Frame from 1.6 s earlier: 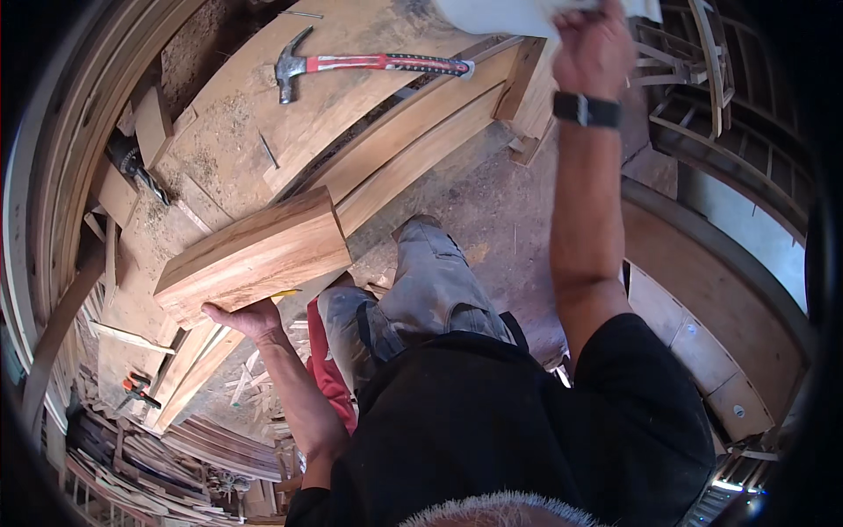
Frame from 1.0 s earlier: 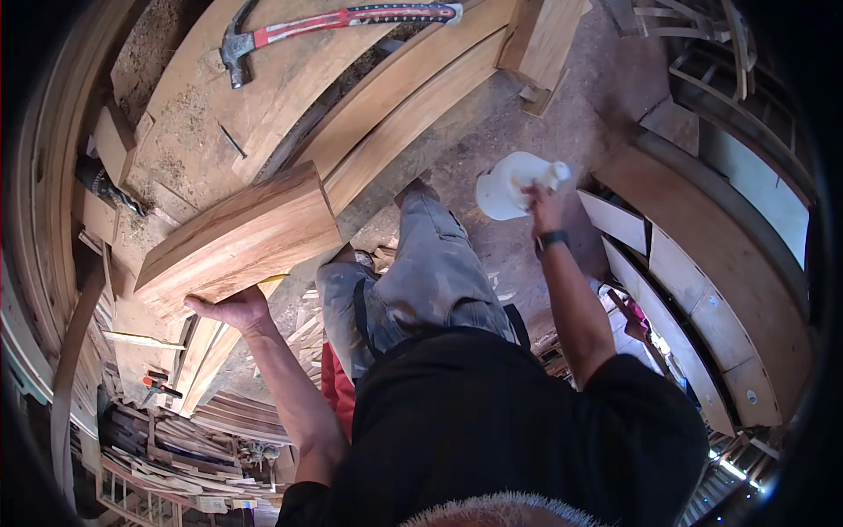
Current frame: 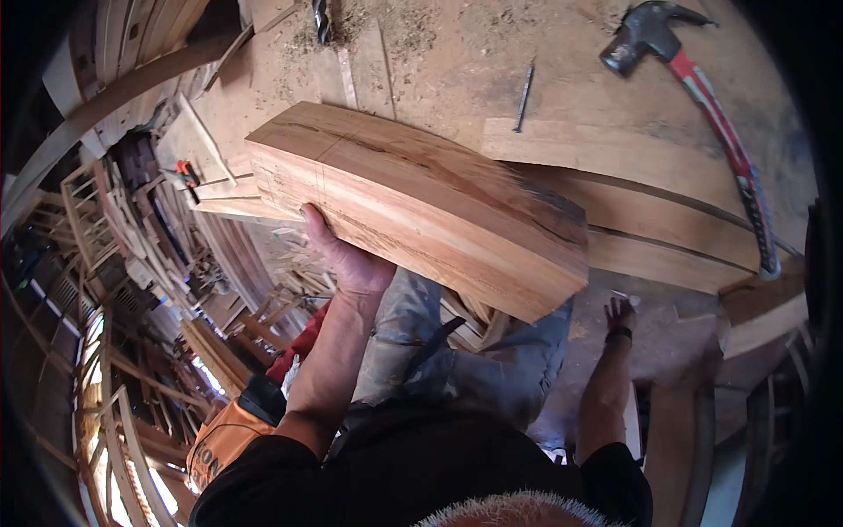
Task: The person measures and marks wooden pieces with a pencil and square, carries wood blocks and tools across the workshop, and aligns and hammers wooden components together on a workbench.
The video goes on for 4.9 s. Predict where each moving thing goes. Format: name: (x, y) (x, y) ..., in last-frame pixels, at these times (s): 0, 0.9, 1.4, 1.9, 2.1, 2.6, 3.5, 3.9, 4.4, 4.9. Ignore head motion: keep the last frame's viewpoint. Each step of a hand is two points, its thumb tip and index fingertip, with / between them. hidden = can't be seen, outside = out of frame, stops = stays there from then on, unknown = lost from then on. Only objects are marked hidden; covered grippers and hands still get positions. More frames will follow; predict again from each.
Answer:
thick wooden block: (415, 204) (393, 195) (393, 190) (396, 186) (392, 187) (392, 185) (422, 171) (400, 157) (420, 165) (434, 176)
metal nail: (524, 97) (513, 93) (514, 96) outside (684, 8) hidden hidden hidden hidden hidden
yellow pencil: hidden (388, 256) (389, 252) (391, 250) (388, 250) (389, 251) (419, 252) (412, 259) (341, 270) hidden
left hand: (303, 205)/(354, 164) (293, 205)/(336, 170) (297, 195)/(339, 166) (297, 192)/(336, 167) (295, 191)/(333, 168) (293, 190)/(334, 168) (319, 182)/(375, 159) (347, 175)/(387, 177) (307, 210)/(333, 225) (338, 223)/(350, 191)
right hand: (634, 306)/(631, 299) (533, 102)/(546, 101) (546, 98)/(543, 82) (590, 6)/outside unknown

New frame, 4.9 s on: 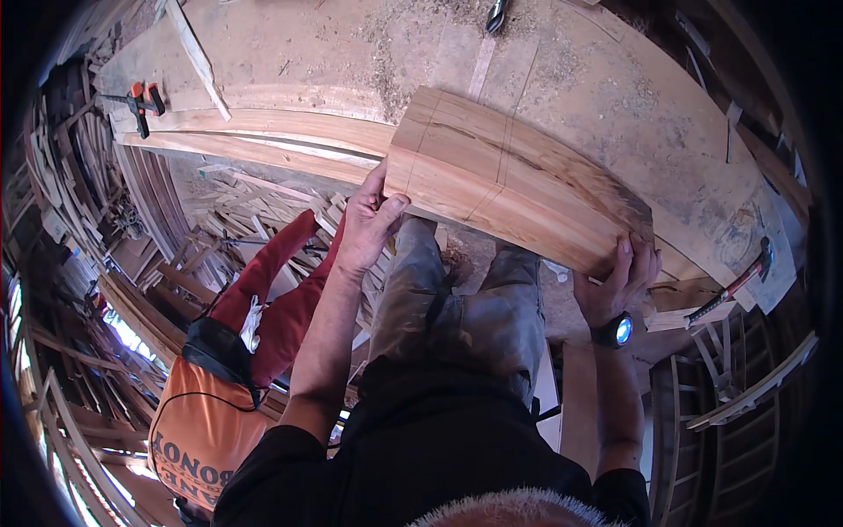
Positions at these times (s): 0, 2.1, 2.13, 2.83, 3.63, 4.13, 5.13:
thick wooden block: (519, 178) (540, 120) (540, 123) (542, 137) (529, 171) (532, 159) (530, 149)
left hand: (401, 192)/(399, 156) (435, 98)/(431, 82) (435, 99)/(431, 83) (430, 137)/(423, 102) (421, 189)/(405, 131) (428, 187)/(411, 123) (428, 180)/(408, 121)
right hand: (587, 250)/(625, 235) (627, 217)/(672, 146) (624, 218)/(670, 148) (620, 227)/(664, 187) (611, 260)/(619, 251) (599, 245)/(632, 235) (618, 257)/(650, 199)

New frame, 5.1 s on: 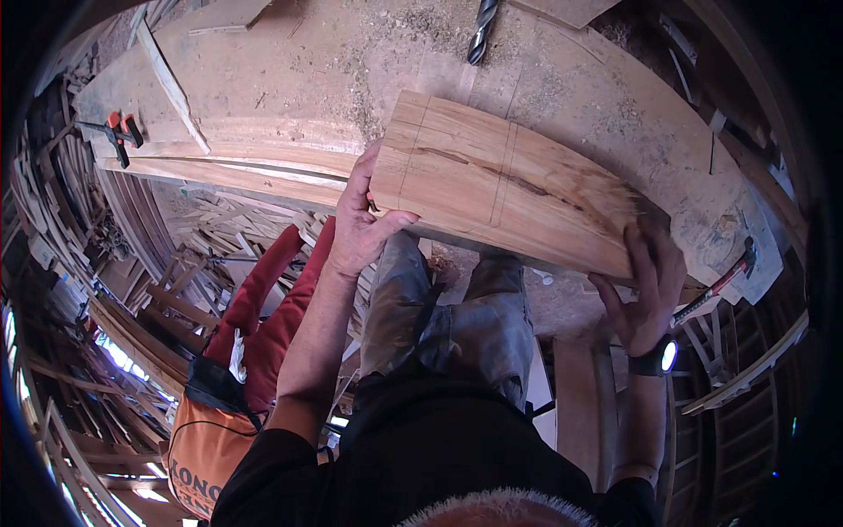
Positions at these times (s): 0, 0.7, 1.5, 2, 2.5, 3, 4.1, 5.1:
thick wooden block: (514, 179) (500, 216) (300, 158) (258, 143) (259, 123) (245, 115) (278, 131) (278, 131)
red-handled claw hammer: (721, 282) (721, 282) (721, 282) (721, 282) (721, 282) (721, 282) (735, 279) (625, 255)
yellow pencil: hidden hidden (257, 199) (220, 184) (234, 183) (244, 170) (428, 227) (413, 182)
left hand: (413, 214)/(391, 152) (417, 233)/(391, 171) (200, 186)/(216, 160) (175, 160)/(189, 151) (195, 133)/(196, 123) (186, 120)/(193, 111) (452, 217)/(448, 197) (429, 150)/(417, 146)
right hand: (601, 277)/(633, 224) (587, 284)/(628, 226) (396, 221)/(369, 158) (338, 193)/(302, 134) (338, 181)/(302, 126) (318, 169)/(283, 114) (711, 281)/(718, 283) (625, 337)/(645, 280)

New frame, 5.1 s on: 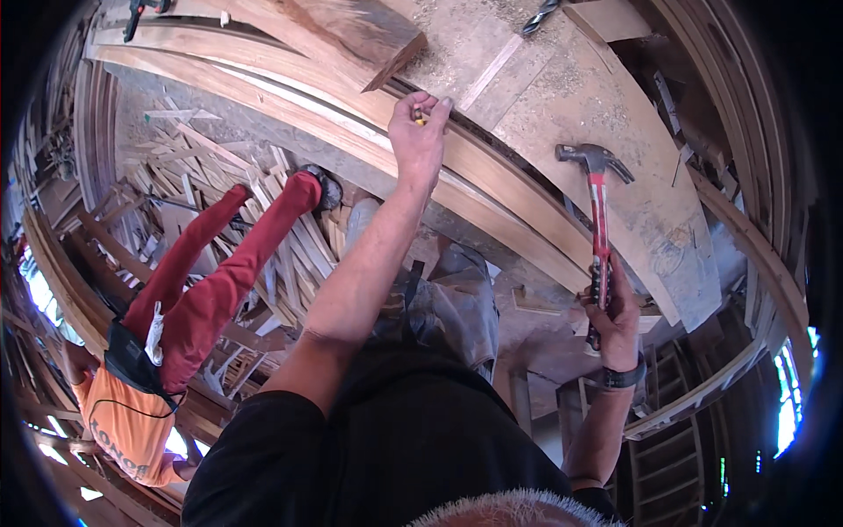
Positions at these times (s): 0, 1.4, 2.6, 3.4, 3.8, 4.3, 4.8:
thick wooden block: (340, 33) (340, 33) (340, 33) (340, 33) (340, 33) (327, 25) (322, 29)
red-handled claw hammer: (599, 227) outside (518, 107) (569, 115) (477, 40) (549, 94) (505, 53)
yellow pencil: (420, 121) (422, 179) (417, 173) hidden hidden (230, 13) (229, 16)
left hand: (448, 95)/(433, 92) (434, 86)/(439, 106) (438, 82)/(446, 107) (393, 95)/(402, 119) outside outside outside
right hand: (594, 305)/(614, 253) (426, 46)/(446, 45) (523, 54)/(551, 78) (587, 60)/(600, 82) outside/(512, 4) (537, 55)/(554, 68) unknown

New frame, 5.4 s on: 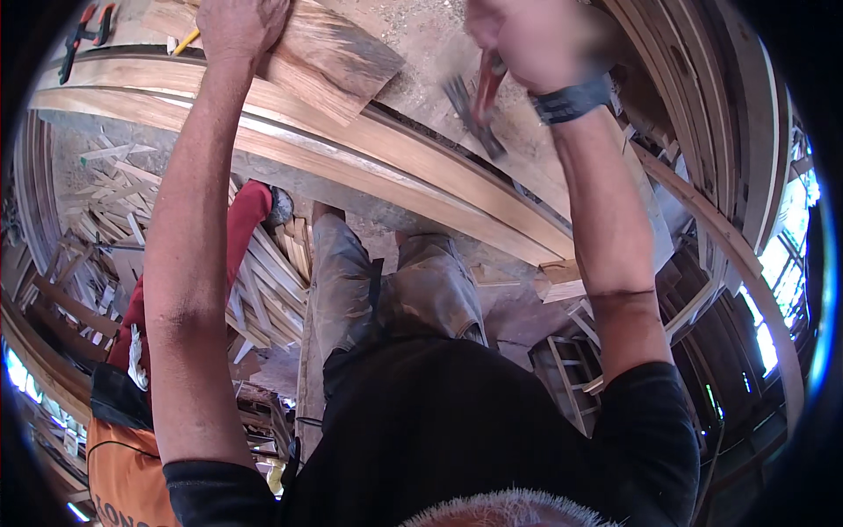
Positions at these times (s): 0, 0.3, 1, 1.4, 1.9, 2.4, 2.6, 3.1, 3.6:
thick wooden block: (292, 50) (296, 48) (305, 38) (295, 35) (301, 38) (321, 54) (321, 56) (296, 42) (323, 49)
red-handled claw hammer: (491, 76) (569, 88) (567, 186) (526, 204) (514, 192) (470, 226) (468, 231) (535, 233) (576, 217)
yellow pencil: (187, 41) (191, 38) (196, 36) (213, 25) (219, 25) (197, 33) (200, 31) (206, 28) (210, 18)
right hand: outside (605, 8)/(615, 38) (658, 208)/(659, 211) (586, 259)/(592, 251) (550, 248)/(558, 238) (524, 277)/(527, 251) (514, 276)/(515, 256) (536, 288)/(544, 283) (540, 270)/(543, 270)

